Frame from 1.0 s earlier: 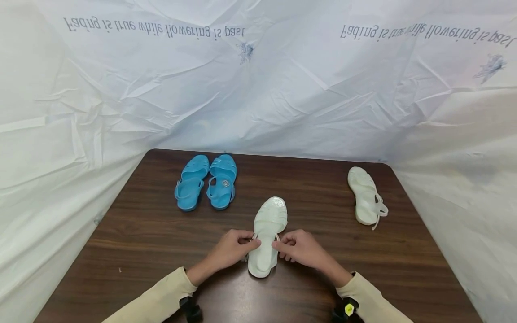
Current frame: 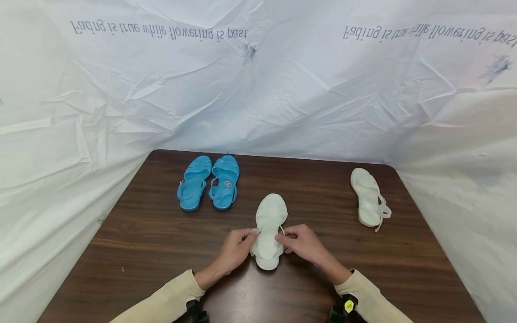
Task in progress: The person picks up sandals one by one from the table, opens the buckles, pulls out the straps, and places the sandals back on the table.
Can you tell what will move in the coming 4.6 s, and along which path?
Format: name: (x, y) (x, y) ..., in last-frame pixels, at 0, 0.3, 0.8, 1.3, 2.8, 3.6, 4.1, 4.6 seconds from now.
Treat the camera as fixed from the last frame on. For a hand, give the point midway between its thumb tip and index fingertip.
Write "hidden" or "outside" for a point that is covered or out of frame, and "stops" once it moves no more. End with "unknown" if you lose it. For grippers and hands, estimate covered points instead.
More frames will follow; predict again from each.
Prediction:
white sandal: (269, 231) (271, 225) (276, 216) (297, 202) (335, 183) (341, 187) (342, 190) (337, 192)
left hand: (261, 235) (262, 227) (267, 217) (285, 204) (324, 190) (334, 190) (331, 198) (336, 197)
right hand: (278, 240) (281, 233) (291, 220) (313, 203) (389, 195) (388, 201) (388, 201) (387, 206)

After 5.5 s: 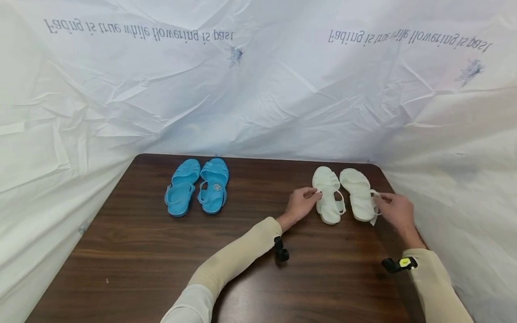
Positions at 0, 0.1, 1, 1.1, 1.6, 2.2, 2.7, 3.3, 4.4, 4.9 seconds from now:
white sandal: (359, 194) (361, 193) (339, 181) (335, 182) (313, 187) (286, 198) (270, 212) (262, 227) (259, 232) (259, 231)
left hand: (322, 192) (322, 192) (332, 183) (332, 183) (317, 185) (287, 198) (269, 213) (259, 227) (257, 238) (261, 233)
right hand: (381, 196) (383, 195) (363, 181) (358, 182) (334, 188) (302, 201) (285, 217) (275, 232) (270, 242) (274, 239)

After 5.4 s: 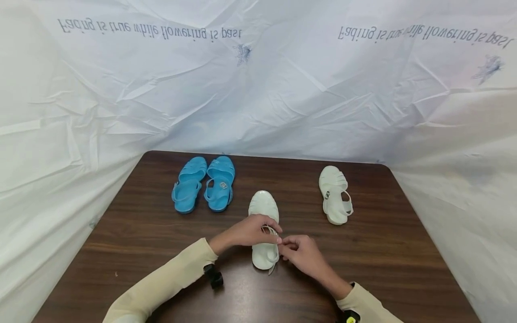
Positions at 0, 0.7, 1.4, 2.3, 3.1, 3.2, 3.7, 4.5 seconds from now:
left hand: (283, 238) (275, 246) (275, 243) (275, 247) stops

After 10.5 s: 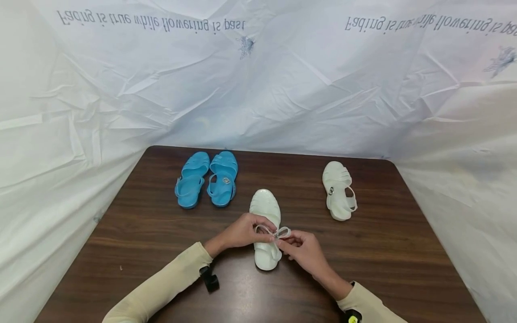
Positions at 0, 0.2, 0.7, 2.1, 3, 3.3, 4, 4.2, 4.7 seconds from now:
right hand: (279, 244) (278, 243) (273, 244) (273, 247) (276, 236) (285, 241) (294, 236) (278, 236) (272, 239)

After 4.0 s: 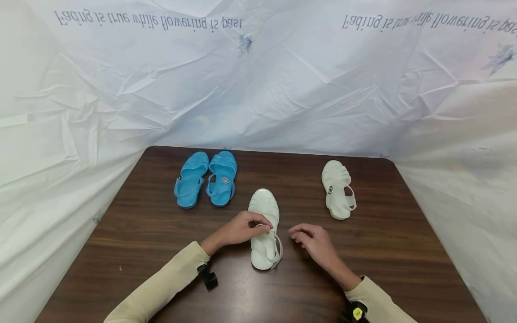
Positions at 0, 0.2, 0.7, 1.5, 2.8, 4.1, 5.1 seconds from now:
left hand: (272, 230) (272, 230) (272, 231) (270, 231) (273, 235) (270, 233) (273, 242)
right hand: (293, 235) (277, 235) (271, 238) (270, 238) (277, 242) stops

